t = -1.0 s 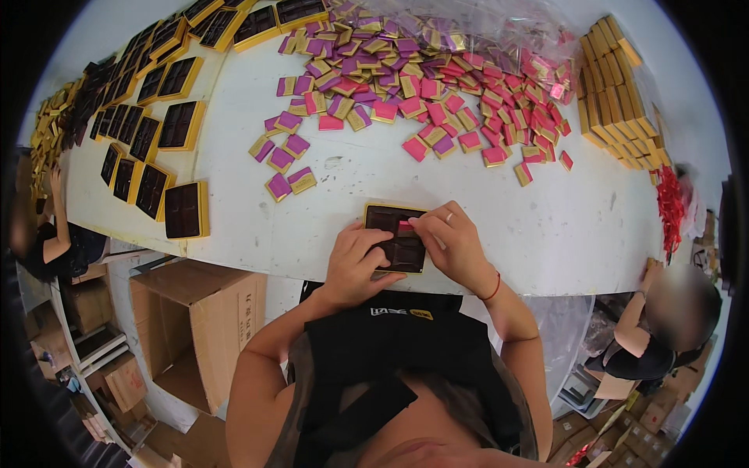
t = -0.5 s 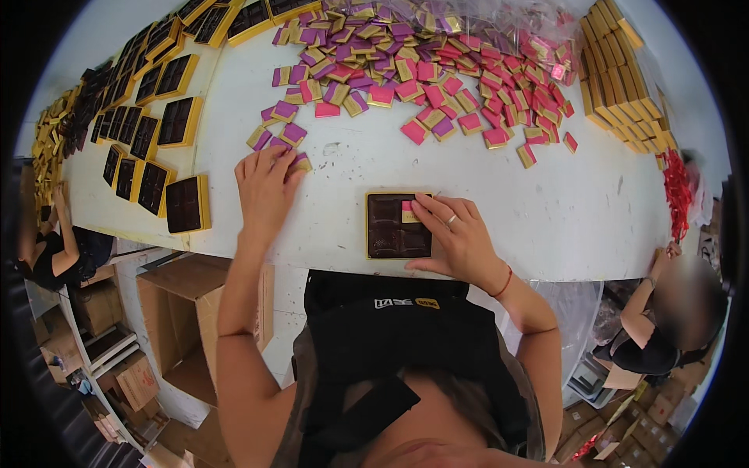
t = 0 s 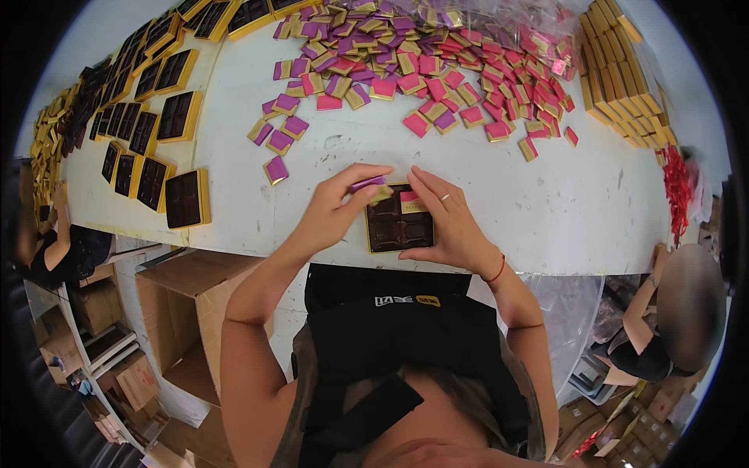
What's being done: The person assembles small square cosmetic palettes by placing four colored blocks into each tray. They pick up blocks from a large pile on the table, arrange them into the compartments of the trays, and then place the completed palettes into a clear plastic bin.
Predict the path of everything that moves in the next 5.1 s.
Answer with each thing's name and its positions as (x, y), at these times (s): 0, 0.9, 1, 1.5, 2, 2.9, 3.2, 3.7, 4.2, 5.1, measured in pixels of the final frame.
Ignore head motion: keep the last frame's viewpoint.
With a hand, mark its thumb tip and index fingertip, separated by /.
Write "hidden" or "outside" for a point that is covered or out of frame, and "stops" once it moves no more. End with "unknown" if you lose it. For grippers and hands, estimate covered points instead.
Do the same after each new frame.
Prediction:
purple and gold block: (370, 187) (388, 205) stops
empty yellow palette tray: hidden hidden hidden (266, 222) (270, 218) hidden hidden (233, 288) (366, 129) (366, 129)
pink and gold block: (417, 123) (417, 123) (417, 123) (417, 123) (417, 123) (417, 123) (417, 123) (433, 103) (472, 175) (393, 236)
left hand: (378, 192)/(386, 177) (324, 276)/(326, 274) (309, 263)/(309, 266) (290, 232)/(287, 234) (283, 212)/(269, 220) (340, 252)/(326, 256) (290, 241)/(284, 230) (228, 256)/(240, 229) (320, 169)/(283, 108) (396, 238)/(379, 209)
right hand: (406, 256)/(409, 178) (386, 243)/(381, 167) (350, 235)/(325, 182) (252, 248)/(224, 228) (285, 237)/(265, 213) (265, 260)/(239, 239) (237, 261)/(209, 237) (409, 122)/(415, 114) (460, 181)/(461, 175) (399, 241)/(388, 231)

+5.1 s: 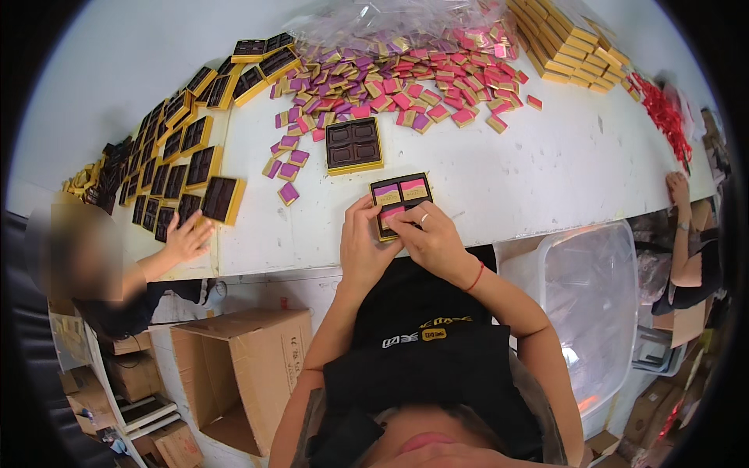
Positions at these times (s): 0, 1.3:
purple and gold block: (421, 123) (439, 134)
left hand: (403, 235)/(378, 207) (401, 243)/(395, 233)
right hand: (404, 232)/(389, 221) (445, 127)/(438, 122)

